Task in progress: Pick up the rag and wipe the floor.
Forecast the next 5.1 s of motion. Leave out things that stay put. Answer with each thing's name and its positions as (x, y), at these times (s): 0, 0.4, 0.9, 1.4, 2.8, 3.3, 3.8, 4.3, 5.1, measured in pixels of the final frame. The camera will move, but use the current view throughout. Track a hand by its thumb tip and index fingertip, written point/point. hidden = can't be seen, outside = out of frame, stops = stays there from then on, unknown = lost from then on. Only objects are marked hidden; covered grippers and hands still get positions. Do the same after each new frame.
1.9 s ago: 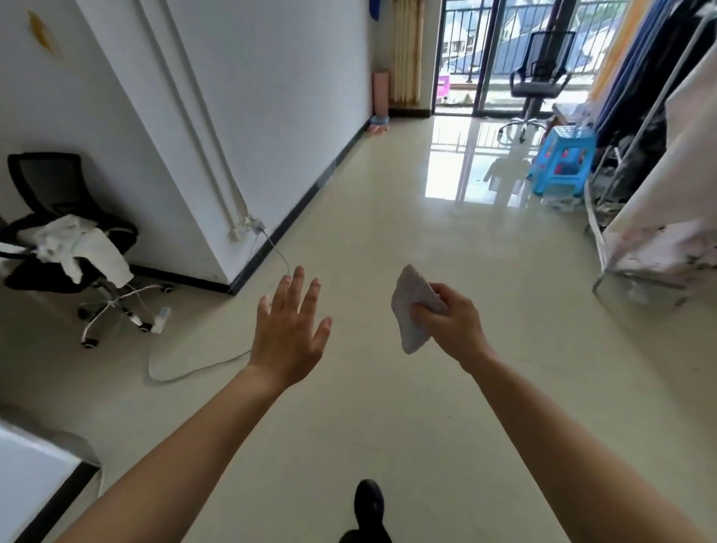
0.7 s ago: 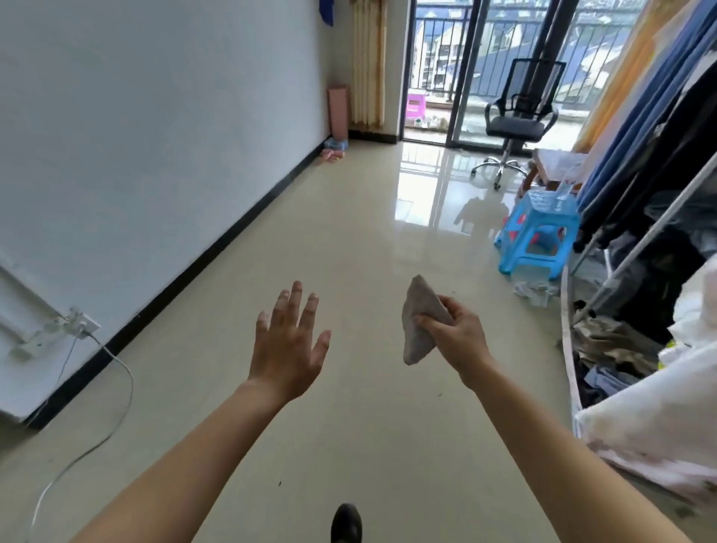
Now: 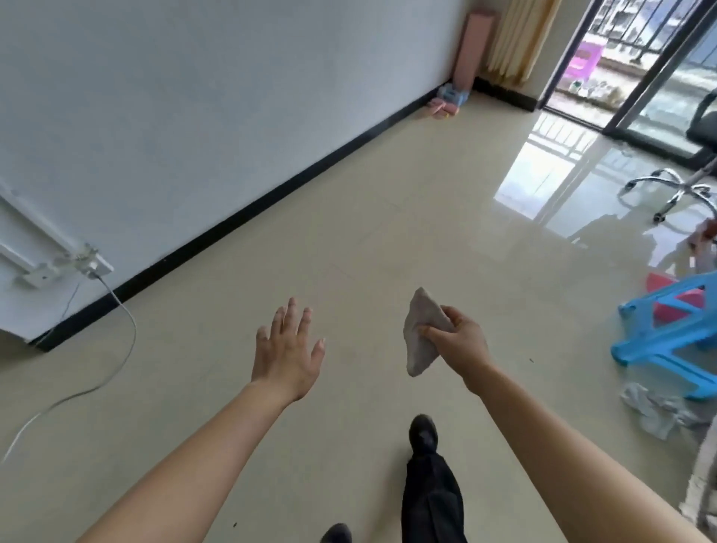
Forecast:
folded light gray rag: (423, 331) (389, 320) (365, 372) (338, 411) (333, 391) (315, 394) (313, 393) (296, 380) (284, 338)
left hand: (321, 336)/(306, 305) (334, 340)/(317, 329) (327, 395)/(315, 388) (302, 407)/(293, 397) (297, 404)/(284, 400) (291, 407)/(285, 400) (289, 408)/(283, 401) (281, 404)/(280, 402) (266, 385)/(257, 379)
right hand: (425, 330)/(424, 310) (390, 322)/(384, 313) (365, 370)/(358, 369) (339, 429)/(331, 416) (336, 404)/(328, 395) (322, 404)/(311, 401) (320, 402)/(309, 400) (301, 392)/(291, 387) (284, 348)/(277, 340)

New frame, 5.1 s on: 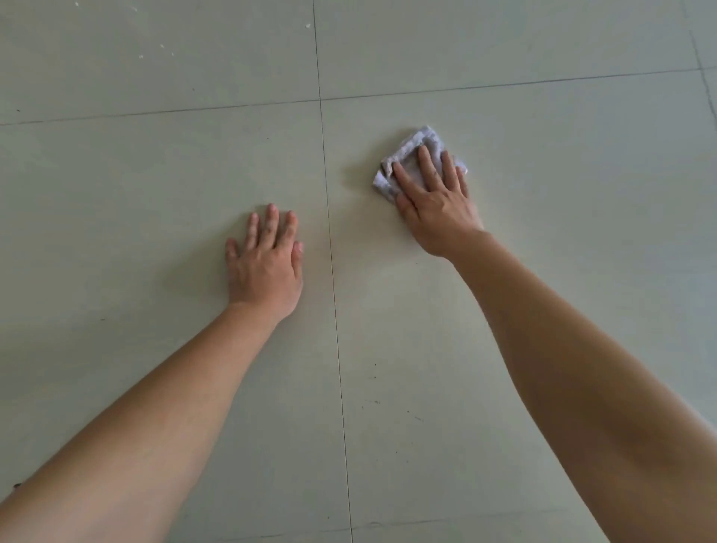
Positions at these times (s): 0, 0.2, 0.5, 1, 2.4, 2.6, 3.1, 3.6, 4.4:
folded light gray rag: (418, 168) (351, 205) (377, 113) (466, 122) (495, 173) (441, 279) (480, 329) (546, 374) (457, 456)
left hand: (294, 246)/(286, 215) (294, 248)/(287, 222) (295, 248)/(288, 224) (294, 245)/(288, 212) (377, 242)/(368, 208) (377, 241)/(368, 206) (366, 306)/(366, 278) (366, 327)/(370, 298) (407, 375)/(413, 338)
right hand: (399, 192)/(396, 160) (348, 239)/(332, 215) (358, 137)/(355, 106) (437, 141)/(446, 112) (474, 199)/(472, 168) (439, 315)/(420, 284) (457, 364)/(450, 324) (508, 392)/(521, 354) (434, 498)/(436, 452)

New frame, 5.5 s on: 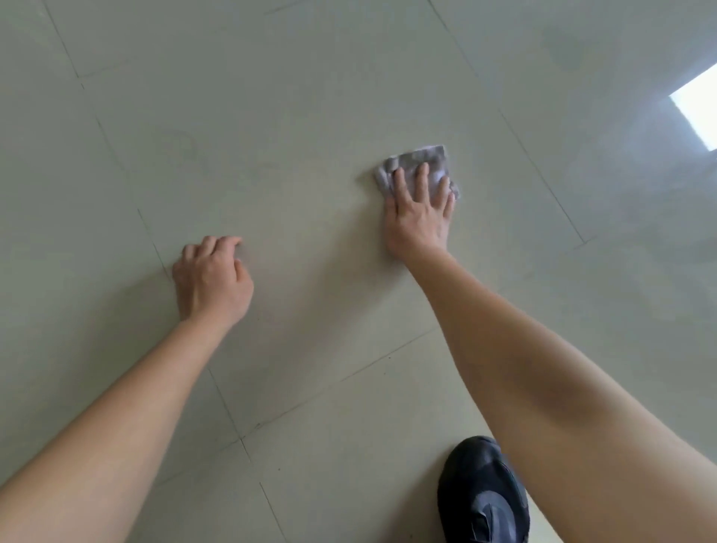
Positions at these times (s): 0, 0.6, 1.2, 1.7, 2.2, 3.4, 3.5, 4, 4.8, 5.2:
folded light gray rag: (417, 177) (367, 113) (281, 66) (276, 19) (405, 57) (408, 31) (341, 38) outside (368, 89) (460, 78)
left hand: (232, 262)/(232, 244) (247, 157)/(224, 128) (248, 160)/(228, 136) (250, 162)/(227, 138) (248, 158)/(226, 134) (325, 124)/(306, 96) stops
right hand: (390, 193)/(400, 169) (344, 131)/(351, 105) (265, 90)/(262, 67) (261, 42)/(254, 16) (385, 76)/(391, 55) (385, 44)/(390, 27) (332, 63)/(325, 43) (321, 14)/outside (376, 121)/(359, 103) (441, 102)/(442, 81)

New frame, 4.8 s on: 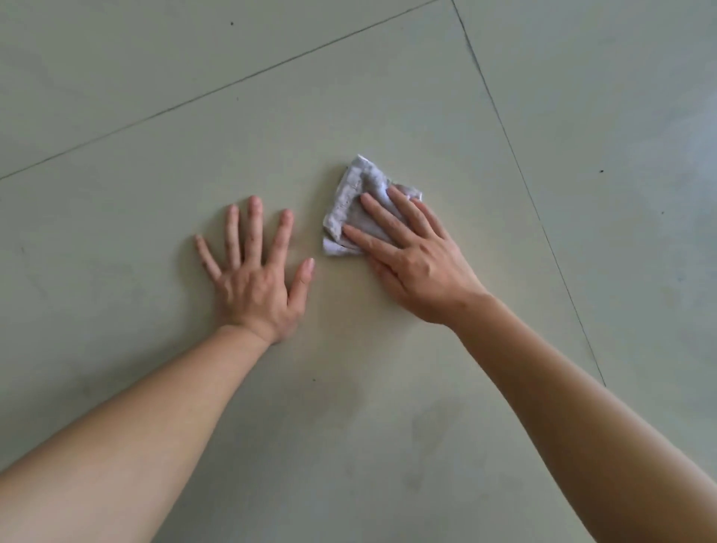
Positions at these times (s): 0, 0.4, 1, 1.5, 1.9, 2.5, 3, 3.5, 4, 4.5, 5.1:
folded light gray rag: (369, 208) (501, 207) (573, 266) (516, 371) (429, 462) (551, 447) (545, 460) (579, 427) (624, 353) outside (649, 398)
left hand: (306, 262)/(283, 214) (308, 259)/(285, 212) (345, 307)/(344, 267) (351, 356)/(360, 311) (323, 417)/(349, 377) (324, 418)/(348, 374) (412, 447)/(449, 392) (442, 465)/(481, 409) (449, 451)/(480, 406) (626, 468)/(603, 406) (574, 362)/(564, 311)
right hand: (375, 255)/(355, 225) (468, 238)/(475, 199) (536, 287)/(549, 249) (491, 405)/(497, 361) (402, 508)/(402, 457) (505, 485)/(523, 434) (505, 482)/(527, 441) (536, 450)/(560, 405) (598, 395)/(596, 342) outside (659, 455)/(615, 409)

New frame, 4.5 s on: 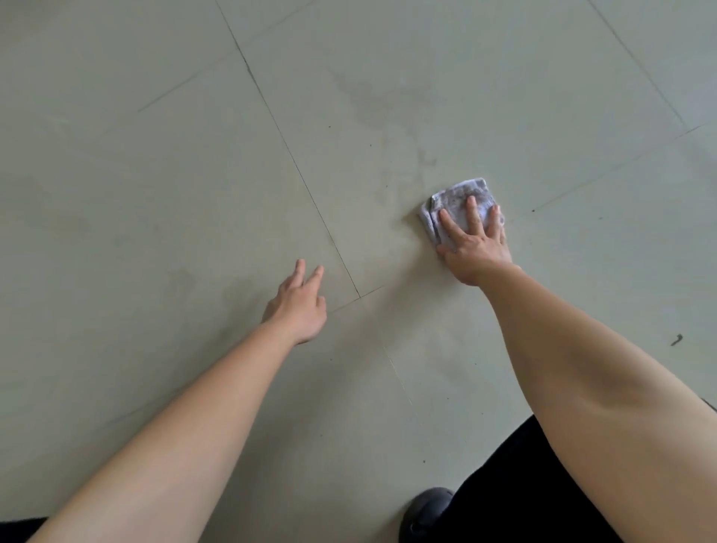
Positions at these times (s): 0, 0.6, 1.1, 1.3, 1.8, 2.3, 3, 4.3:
folded light gray rag: (462, 214) (364, 265) (330, 212) (372, 178) (331, 165) (323, 155) (318, 159) (324, 127)
left hand: (317, 295)/(316, 264) (300, 239)/(300, 212) (276, 214)/(279, 189) (273, 172)/(281, 142) (269, 168)/(268, 142) (269, 170)/(268, 138) (254, 114)/(242, 95) (259, 126)/(246, 106)
right hand: (437, 243)/(441, 212) (364, 298)/(351, 278) (327, 241)/(316, 215) (367, 205)/(359, 193) (334, 180)/(323, 164) (318, 184)/(311, 158) (326, 183)/(311, 172) (339, 145)/(322, 136)

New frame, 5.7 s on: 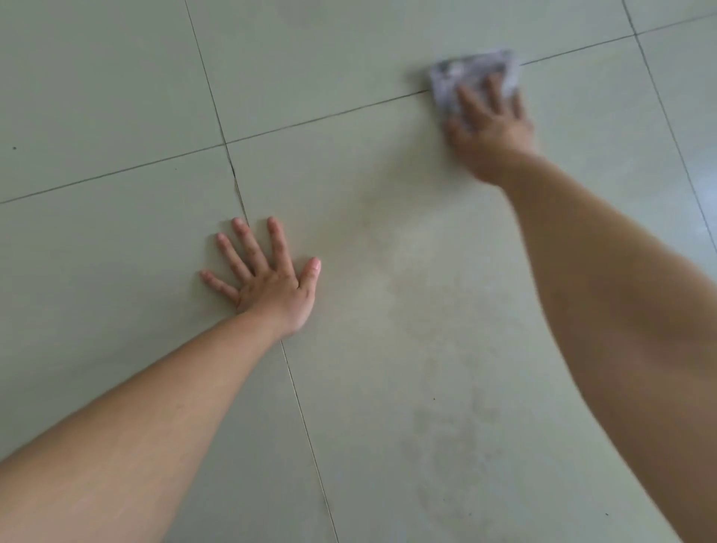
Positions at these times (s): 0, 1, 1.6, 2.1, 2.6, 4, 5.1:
folded light gray rag: (475, 90) (472, 290) (541, 329) (573, 378) (500, 482) outside (603, 297)
left hand: (314, 255)/(268, 218) (325, 261)/(273, 221) (413, 314)/(410, 272) (416, 316)/(413, 272) (432, 335)/(435, 283) (467, 354)/(465, 308) (474, 292)/(460, 245)
right hand: (447, 113)/(448, 82) (445, 327)/(456, 287) (502, 355)/(520, 317) (545, 402)/(568, 365) (473, 531)/(487, 480) (707, 419)/outside (583, 327)/(578, 292)

